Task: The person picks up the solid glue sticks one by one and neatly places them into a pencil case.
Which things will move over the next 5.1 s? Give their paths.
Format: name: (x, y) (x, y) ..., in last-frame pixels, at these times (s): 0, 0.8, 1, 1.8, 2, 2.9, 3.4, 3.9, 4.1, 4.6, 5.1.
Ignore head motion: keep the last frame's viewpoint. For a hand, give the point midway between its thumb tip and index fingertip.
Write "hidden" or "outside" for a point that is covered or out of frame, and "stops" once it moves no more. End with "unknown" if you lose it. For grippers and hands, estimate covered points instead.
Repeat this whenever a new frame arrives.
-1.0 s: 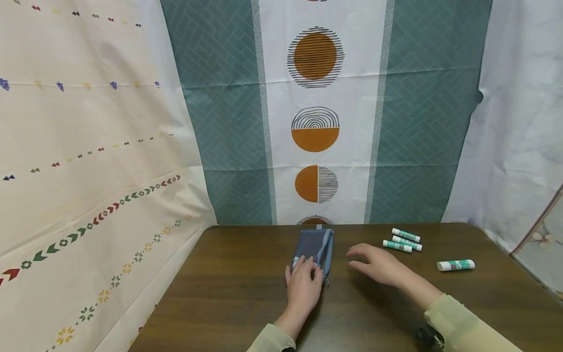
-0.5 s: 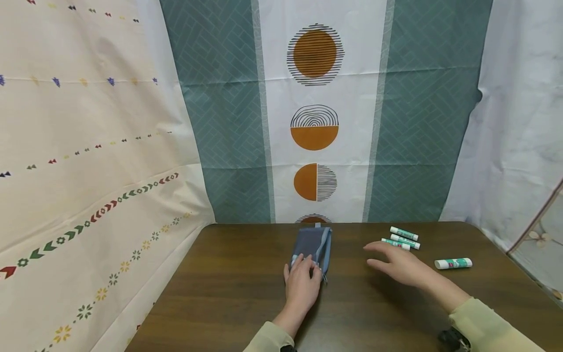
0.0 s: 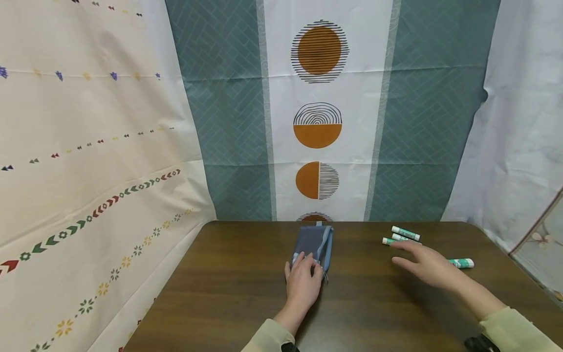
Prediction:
right hand: (390, 253) (433, 253) (442, 254) (470, 253) (471, 256) (469, 264) stops

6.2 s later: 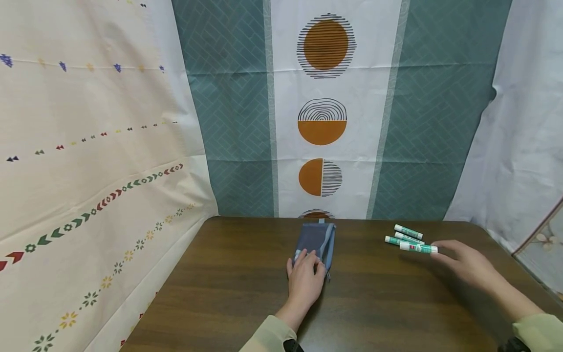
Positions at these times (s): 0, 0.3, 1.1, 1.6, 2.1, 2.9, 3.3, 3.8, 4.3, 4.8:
large green and white glue stick: (419, 247) (406, 244) (361, 242) (345, 246) (334, 248) (323, 250) (319, 251) (318, 251) (314, 250) (312, 252)
right hand: (430, 251) (418, 249) (370, 248) (353, 249) (342, 251) (331, 255) (327, 255) (328, 256) (324, 254) (322, 255)

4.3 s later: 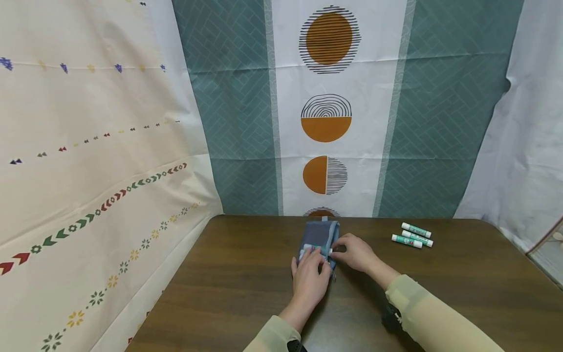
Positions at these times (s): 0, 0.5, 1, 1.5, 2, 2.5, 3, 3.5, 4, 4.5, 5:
right hand: (328, 253) (326, 254) (326, 255) (325, 257) (326, 256) (342, 250) (363, 242) (381, 237) (402, 235) (414, 238) (419, 241)

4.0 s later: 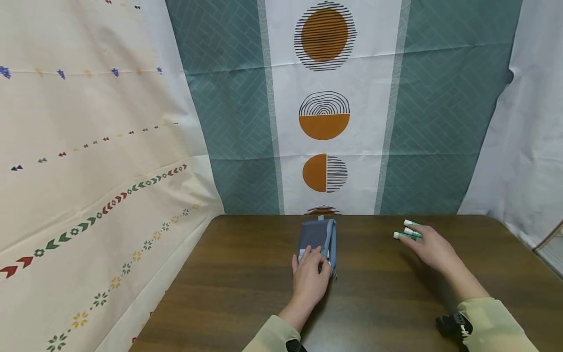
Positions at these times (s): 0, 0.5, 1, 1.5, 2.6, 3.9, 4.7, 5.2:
green and white glue stick: (408, 238) (408, 238) (410, 238) (410, 237) (403, 240) (386, 238) (370, 242) (352, 243)
right hand: (403, 233) (416, 235) (420, 239) (419, 245) (414, 252) (396, 246) (381, 250) (365, 250)

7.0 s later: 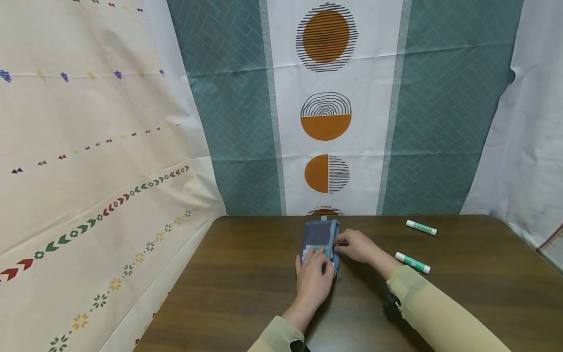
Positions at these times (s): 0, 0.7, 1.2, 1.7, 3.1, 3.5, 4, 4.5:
green and white glue stick: (413, 262) (413, 262) (413, 262) (413, 262) (409, 274) stops
right hand: (331, 249) (336, 250) (361, 259) (381, 265) (420, 279) (423, 280) (424, 279) (425, 273)

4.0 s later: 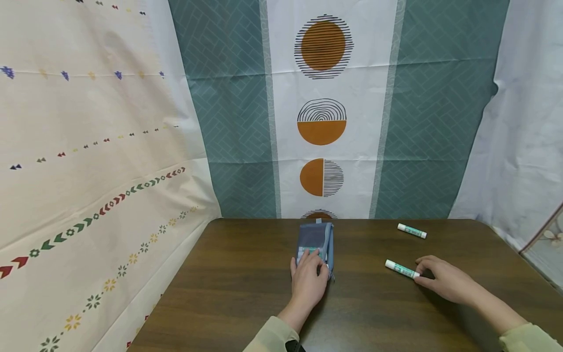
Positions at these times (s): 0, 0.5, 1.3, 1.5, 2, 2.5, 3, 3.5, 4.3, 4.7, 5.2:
green and white glue stick: (402, 270) (401, 268) (397, 263) (392, 260) (378, 253) (363, 246) (351, 244) (339, 242) (325, 241) (321, 242) (318, 243)
right hand: (415, 279) (416, 273) (410, 267) (404, 265) (389, 256) (374, 250) (361, 248) (349, 246) (333, 245) (328, 245) (325, 245)

